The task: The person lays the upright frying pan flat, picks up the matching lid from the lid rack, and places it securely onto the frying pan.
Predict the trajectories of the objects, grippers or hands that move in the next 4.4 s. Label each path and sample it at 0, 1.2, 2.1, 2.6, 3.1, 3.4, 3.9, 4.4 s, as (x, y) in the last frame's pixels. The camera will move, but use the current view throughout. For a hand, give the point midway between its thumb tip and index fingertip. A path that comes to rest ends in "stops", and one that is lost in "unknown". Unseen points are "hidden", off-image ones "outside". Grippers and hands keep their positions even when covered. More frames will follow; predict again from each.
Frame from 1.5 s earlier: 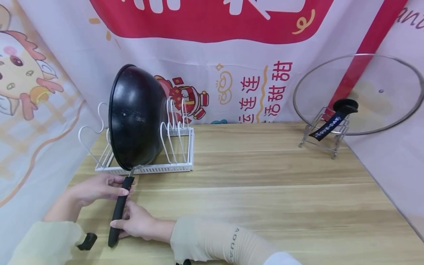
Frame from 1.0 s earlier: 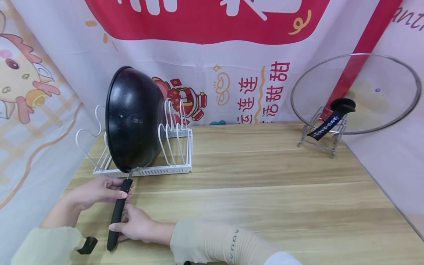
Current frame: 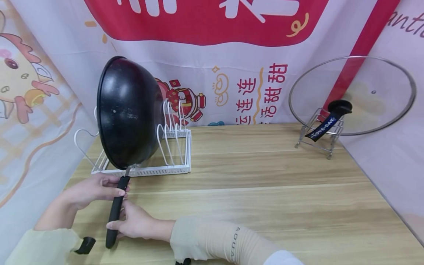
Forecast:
black frying pan: (129, 116) (123, 106) (123, 101) (123, 99) (124, 93) (125, 89) (124, 82) (122, 82)
left hand: (124, 191) (124, 181) (126, 179) (125, 176) (125, 171) (127, 167) (129, 165) (129, 164)
right hand: (109, 219) (111, 212) (115, 210) (114, 208) (113, 205) (113, 202) stops

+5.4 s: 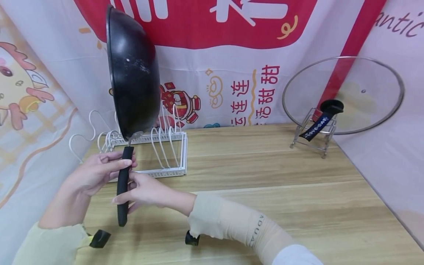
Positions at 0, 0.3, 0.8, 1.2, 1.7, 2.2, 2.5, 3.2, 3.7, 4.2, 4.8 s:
black frying pan: (134, 79) (139, 78) (149, 78) (153, 74) (158, 75) (161, 77) (162, 81) (168, 81) (171, 85) (179, 86) (189, 86)
left hand: (129, 160) (130, 159) (135, 156) (138, 153) (143, 151) (153, 148) (155, 148) (163, 148) (168, 148) (177, 147) (189, 147)
right hand: (114, 195) (115, 194) (119, 195) (123, 192) (127, 192) (129, 188) (131, 188) (142, 187) (151, 187) (160, 187) (174, 186)

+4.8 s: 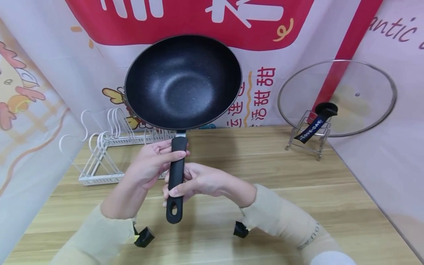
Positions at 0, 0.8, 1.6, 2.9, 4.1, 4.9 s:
black frying pan: (183, 88) (197, 95) (206, 100) (212, 111) (217, 119) (218, 123)
left hand: (183, 149) (197, 153) (204, 154) (211, 161) (216, 166) (217, 170)
right hand: (166, 189) (185, 191) (192, 191) (199, 197) (204, 199) (206, 203)

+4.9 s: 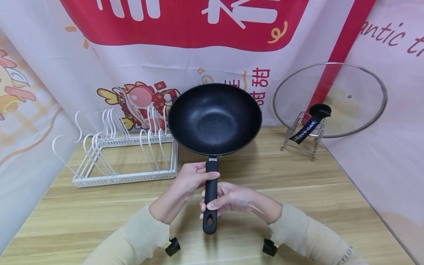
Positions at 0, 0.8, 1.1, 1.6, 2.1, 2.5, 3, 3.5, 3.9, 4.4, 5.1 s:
black frying pan: (215, 124) (215, 131) (215, 134) (215, 137) (216, 140) (217, 143) stops
left hand: (214, 170) (216, 175) (217, 178) (218, 181) (218, 183) (218, 185) stops
right hand: (203, 204) (206, 210) (206, 211) (208, 213) (209, 215) (210, 216) (210, 219) (211, 218) (212, 218) (213, 217) (217, 217)

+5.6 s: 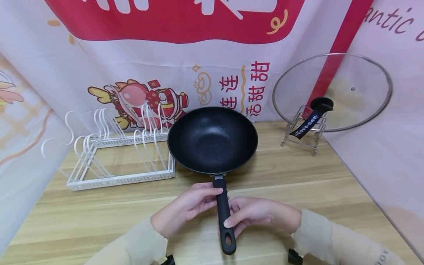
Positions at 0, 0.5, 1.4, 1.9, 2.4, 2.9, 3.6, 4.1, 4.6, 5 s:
left hand: (219, 188) (217, 190) (209, 190) (221, 168) (250, 133) (267, 131) (273, 127) (278, 124) (283, 121) (287, 121)
right hand: (219, 223) (221, 223) (231, 225) (242, 202) (266, 171) (279, 157) (307, 146) (315, 142) stops

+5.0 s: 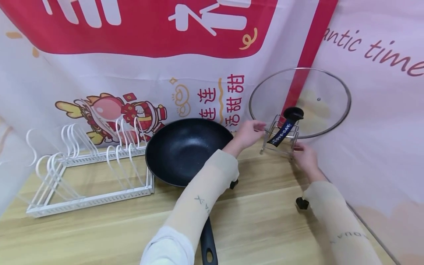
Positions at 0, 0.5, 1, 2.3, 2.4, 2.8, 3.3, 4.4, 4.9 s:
left hand: (263, 129) (265, 129) (273, 129) (273, 128) (273, 128) (273, 128) (273, 129) stops

